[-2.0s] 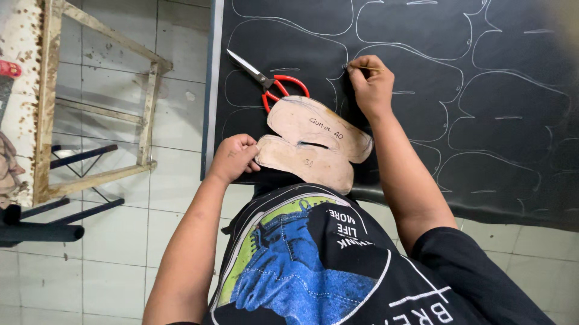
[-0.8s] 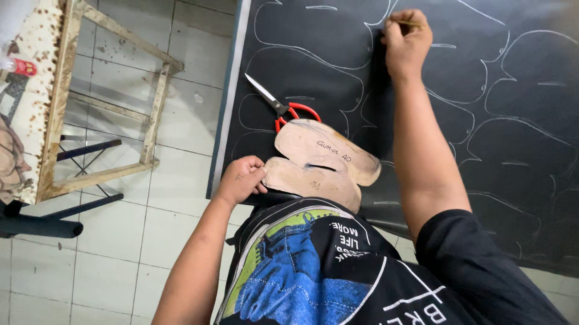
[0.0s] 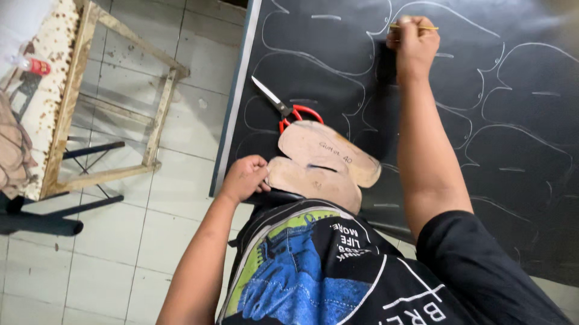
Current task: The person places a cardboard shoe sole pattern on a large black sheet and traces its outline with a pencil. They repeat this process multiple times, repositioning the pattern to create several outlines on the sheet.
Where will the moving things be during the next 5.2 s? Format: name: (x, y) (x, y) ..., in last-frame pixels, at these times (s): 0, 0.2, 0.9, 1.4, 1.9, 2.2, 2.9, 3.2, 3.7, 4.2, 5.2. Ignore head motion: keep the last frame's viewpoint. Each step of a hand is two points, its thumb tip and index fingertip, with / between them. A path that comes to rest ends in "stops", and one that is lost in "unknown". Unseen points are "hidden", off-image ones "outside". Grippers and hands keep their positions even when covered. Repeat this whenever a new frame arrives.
cardboard shoe sole pattern: (323, 167) (324, 166) (419, 166) (417, 187) (419, 188) (417, 193) (443, 146) (523, 48) (518, 97) stops
red-handled scissors: (286, 111) (286, 111) (286, 111) (286, 111) (286, 111) (286, 111) (363, 42) outside (407, 67) stops
thin yellow pencil: (413, 28) (381, 83) (449, 206) (439, 225) (443, 225) (443, 227) (472, 185) (535, 125) (501, 184) (548, 233) (570, 286)
large black sheet: (407, 125) (407, 125) (407, 125) (407, 125) (407, 125) (407, 125) (407, 125) (407, 125) (407, 125) (407, 125) (415, 149)
left hand: (267, 169)/(269, 170) (269, 166)/(272, 166) (274, 171)/(268, 145) (279, 182)/(284, 160) (294, 192)/(291, 174) (309, 168)/(287, 152) (381, 74)/(373, 45) (431, 25)/outside (405, 84)/(408, 55) (356, 170)/(349, 153) (318, 210)/(316, 216)
right hand: (402, 14)/(399, 16) (386, 81)/(374, 82) (434, 203)/(434, 205) (428, 217)/(437, 217) (430, 221)/(437, 217) (431, 226)/(434, 222) (458, 187)/(457, 186) (526, 128)/(524, 119) (487, 180)/(487, 175) (535, 228)/(539, 222) (571, 280)/(571, 288)

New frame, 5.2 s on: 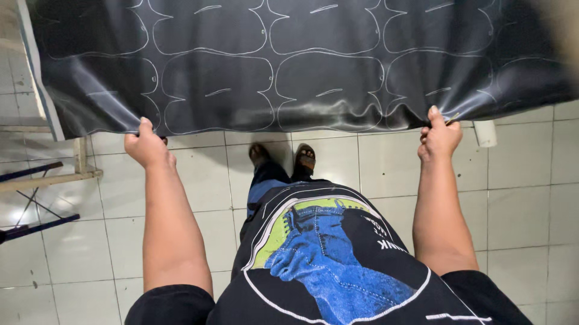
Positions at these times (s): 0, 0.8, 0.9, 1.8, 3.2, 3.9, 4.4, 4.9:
thin yellow pencil: (436, 115) (390, 159) (359, 126) (303, 61) outside outside outside (270, 9)
large black sheet: (303, 63) (295, 72) (298, 29) stops
left hand: (143, 118)/(146, 126) (183, 148)/(149, 144) (217, 127)/(196, 107) (239, 73)/(233, 49) outside outside outside (233, 57)/(225, 24)
right hand: (434, 107)/(439, 116) (374, 164)/(388, 164) (344, 135)/(358, 114) (297, 63)/(307, 35) outside outside outside (258, 25)/outside

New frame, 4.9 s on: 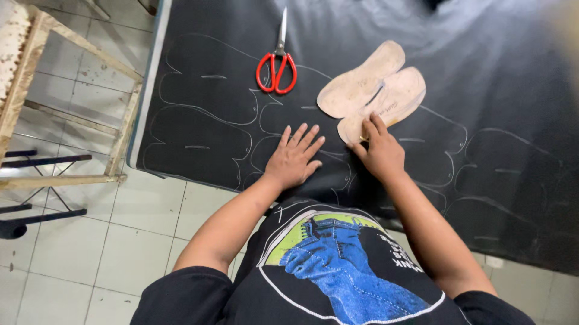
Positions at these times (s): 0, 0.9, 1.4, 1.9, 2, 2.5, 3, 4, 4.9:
cardboard shoe sole pattern: (374, 94) (377, 95) (378, 94) (307, 36) (273, 32) (250, 22) (235, 12) stops
red-handled scissors: (280, 51) (277, 81) (273, 108) (259, 129) stops
thin yellow pencil: (365, 138) hidden hidden (346, 78) (330, 48) (292, 67) (290, 60) (285, 61) (285, 60)
left hand: (319, 164)/(322, 137) (283, 123)/(281, 106) (273, 127)/(277, 97) (237, 93)/(236, 78) (218, 62)/(212, 41) (200, 42)/(188, 19) (187, 39)/(182, 25) stops
right hand: (349, 146)/(365, 119) (348, 135)/(382, 135) (351, 136)/(385, 141) (331, 79)/(335, 76) (315, 50)/(321, 44) (277, 77)/(291, 64) (278, 67)/(285, 48) (274, 67)/(281, 46) (275, 67)/(281, 44)

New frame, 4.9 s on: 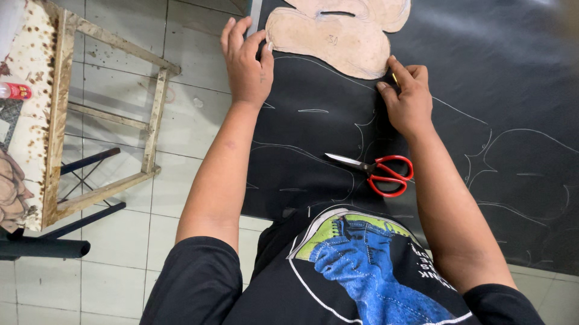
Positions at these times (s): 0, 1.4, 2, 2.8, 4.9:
thin yellow pencil: (395, 79) (394, 80) (369, 66) (328, 42) outside
left hand: (267, 48)/(265, 35) (283, 48)/(286, 47) (356, 66)/(346, 46) (370, 79)/(374, 58) (344, 54)/(336, 39)
right hand: (381, 87)/(392, 58) (382, 89)/(393, 60) (376, 27)/(377, 28) (323, 54)/(328, 54) outside

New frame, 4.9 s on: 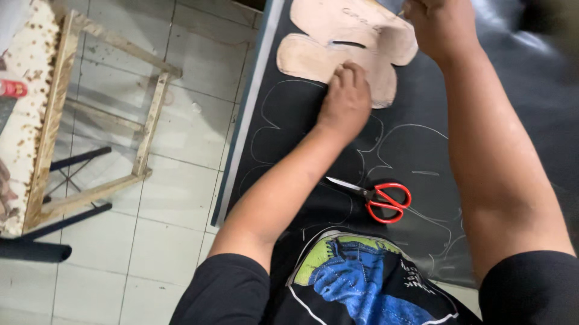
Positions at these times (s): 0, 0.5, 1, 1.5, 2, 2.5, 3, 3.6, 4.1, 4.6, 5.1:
cardboard shoe sole pattern: (348, 45) (348, 45) (348, 45) (348, 45) (348, 45) (348, 45) (348, 45) (348, 45) (370, 65) (480, 140) (473, 130)
thin yellow pencil: (404, 11) (423, 59) (416, 90) (363, 100) (380, 54) (357, 43) (355, 45) (430, 65) (419, 107) (509, 189) (511, 179)
left hand: (358, 89)/(352, 74) (355, 94)/(354, 76) (358, 62)/(347, 66) (352, 37)/(346, 67) (344, 86)/(350, 75) (342, 85)/(348, 76) (341, 86)/(348, 75) (342, 88)/(350, 73) (346, 122)/(352, 94) (337, 142)/(340, 120) (335, 140)/(337, 120)
right hand: (417, 7)/(412, 10) (413, 59)/(416, 58) (405, 88)/(407, 88) (357, 102)/(359, 98) (372, 53)/(369, 50) (356, 41)/(355, 41) (353, 45)/(350, 41) (417, 70)/(411, 71) (406, 116)/(403, 114) (490, 183)/(494, 182) (493, 173)/(491, 173)

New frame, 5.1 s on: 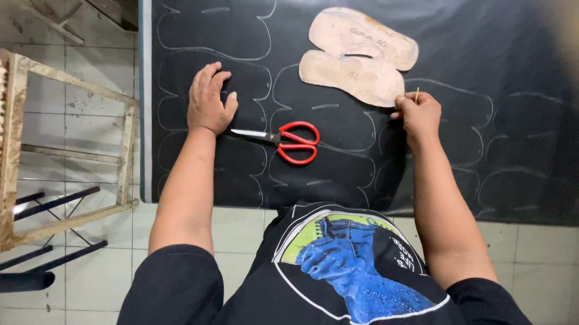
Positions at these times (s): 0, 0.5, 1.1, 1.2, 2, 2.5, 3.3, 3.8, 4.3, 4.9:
cardboard shoe sole pattern: (358, 57) (335, 24) stops
thin yellow pencil: (417, 96) (400, 57) (400, 67) (400, 67) (393, 65) (345, 13) (294, 8) outside outside (395, 15)
left hand: (233, 95)/(227, 76) (281, 61)/(274, 39) (281, 62)/(275, 41) (281, 61)/(275, 41) (280, 65)/(282, 50) (348, 84)/(345, 54) stops
right hand: (398, 95)/(399, 97) (383, 58)/(387, 57) (385, 61)/(384, 58) (385, 61)/(384, 58) (379, 64)/(385, 59) (343, 17)/(345, 20) (290, 10)/(295, 9) outside outside (391, 16)/(394, 17)

